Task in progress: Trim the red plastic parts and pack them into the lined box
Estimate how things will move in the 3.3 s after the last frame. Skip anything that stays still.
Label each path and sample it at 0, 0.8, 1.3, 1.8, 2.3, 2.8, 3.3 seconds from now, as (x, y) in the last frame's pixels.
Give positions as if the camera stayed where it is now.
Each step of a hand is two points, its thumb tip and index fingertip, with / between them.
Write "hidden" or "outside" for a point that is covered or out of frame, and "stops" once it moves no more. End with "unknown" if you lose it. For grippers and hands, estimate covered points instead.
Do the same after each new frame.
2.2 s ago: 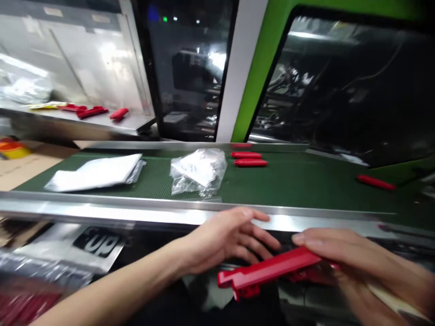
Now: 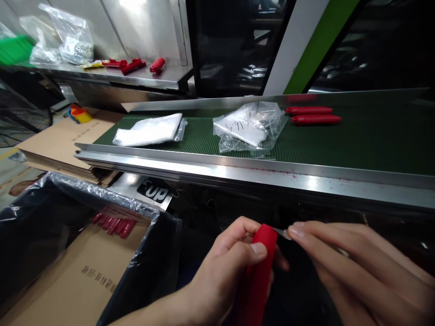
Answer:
red plastic handle part: (258, 274) (252, 246) (250, 253) (258, 269) (256, 272) (271, 281) (263, 284)
cream-handled trimming knife: (326, 247) hidden hidden (331, 242) (336, 252) (339, 240) (332, 250)
left hand: (265, 249)/(267, 249) (259, 213)/(259, 213) (284, 232)/(260, 218) (298, 261)/(270, 246) (292, 261)/(269, 245) (292, 292)/(280, 268) (282, 258)/(299, 291)

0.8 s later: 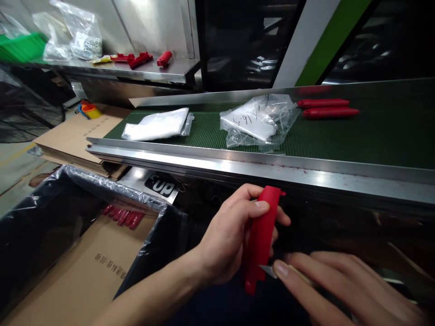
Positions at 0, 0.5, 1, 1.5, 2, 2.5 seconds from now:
red plastic handle part: (262, 237) (260, 244) (269, 259) (267, 262) (282, 271) (275, 273)
cream-handled trimming knife: hidden hidden (346, 236) (353, 246) (356, 234) (348, 244)
left hand: (269, 205)/(269, 206) (296, 224)/(270, 210) (312, 252)/(280, 239) (306, 253)/(279, 237) (306, 283)/(291, 259) (295, 249)/(313, 282)

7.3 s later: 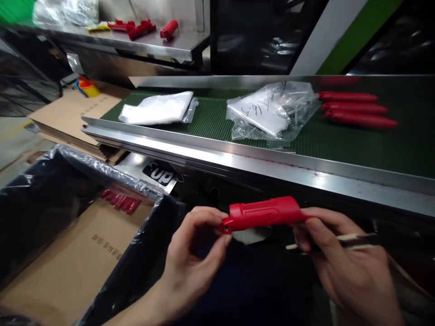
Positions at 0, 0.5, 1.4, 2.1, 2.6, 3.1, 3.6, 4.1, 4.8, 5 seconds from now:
red plastic handle part: (264, 215) (256, 250) (250, 276) (252, 279) (254, 265) (258, 242) (269, 253) (276, 270) (273, 296) (276, 298)
cream-handled trimming knife: (334, 242) (319, 224) (325, 245) (325, 249) (316, 272) (298, 290) (360, 260) (371, 261) (370, 266) (368, 273)
left hand: (226, 238)/(222, 227) (275, 251)/(275, 217) (259, 258)/(266, 233) (256, 255)/(266, 237) (257, 232)/(266, 222) (264, 217)/(272, 206) (319, 262)/(285, 219) (349, 316)/(294, 248) (299, 279)/(291, 251) (311, 291)/(299, 258)
right hand: (309, 223)/(300, 212) (278, 218)/(271, 207) (323, 252)/(293, 231) (320, 260)/(299, 240) (320, 283)/(286, 258) (301, 303)/(271, 290) (351, 267)/(344, 253) (342, 271)/(332, 248) (346, 279)/(340, 258) (344, 283)/(332, 261)

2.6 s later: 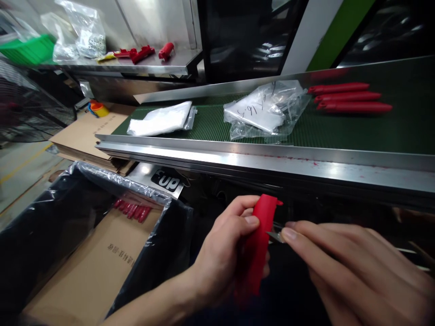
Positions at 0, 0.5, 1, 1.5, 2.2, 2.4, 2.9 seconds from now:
red plastic handle part: (257, 246) (258, 225) (267, 231) (274, 245) (271, 263) (273, 264) (269, 274)
cream-handled trimming knife: (316, 249) (301, 268) (354, 232) (361, 231) (360, 234) (357, 240) (368, 233)
left hand: (257, 216)/(265, 208) (261, 202)/(269, 193) (307, 229)/(281, 202) (337, 273)/(291, 226) (289, 243)/(287, 228) (299, 250)/(295, 233) (274, 226)/(314, 244)
right hand: (323, 261)/(285, 237) (307, 283)/(275, 269) (350, 243)/(336, 225) (341, 246)/(323, 220) (343, 252)/(329, 228) (341, 255)/(322, 231) (360, 244)/(343, 223)

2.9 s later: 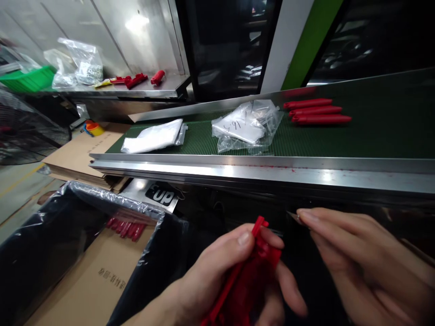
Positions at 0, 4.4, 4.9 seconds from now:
red plastic handle part: (245, 276) (264, 202) (212, 218)
cream-handled trimming knife: (326, 232) (348, 147) (348, 147)
left hand: (248, 232)/(283, 245) (224, 205)/(233, 195) (226, 223)/(230, 202)

